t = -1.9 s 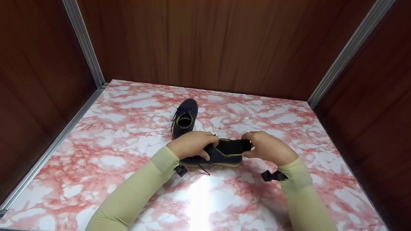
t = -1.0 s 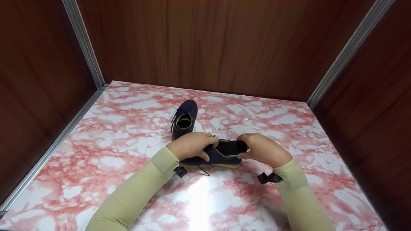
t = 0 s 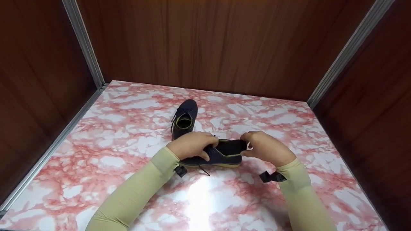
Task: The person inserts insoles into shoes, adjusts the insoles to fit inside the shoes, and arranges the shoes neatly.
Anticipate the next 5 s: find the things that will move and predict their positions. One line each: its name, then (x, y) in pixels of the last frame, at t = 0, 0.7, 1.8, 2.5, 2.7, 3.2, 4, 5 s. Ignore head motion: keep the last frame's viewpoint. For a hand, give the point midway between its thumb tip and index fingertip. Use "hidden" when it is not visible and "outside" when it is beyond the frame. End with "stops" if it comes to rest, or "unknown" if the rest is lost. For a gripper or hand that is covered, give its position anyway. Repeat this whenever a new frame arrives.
right hand: (244, 147) (242, 147) (237, 146) (234, 147) (234, 147) (237, 145) stops

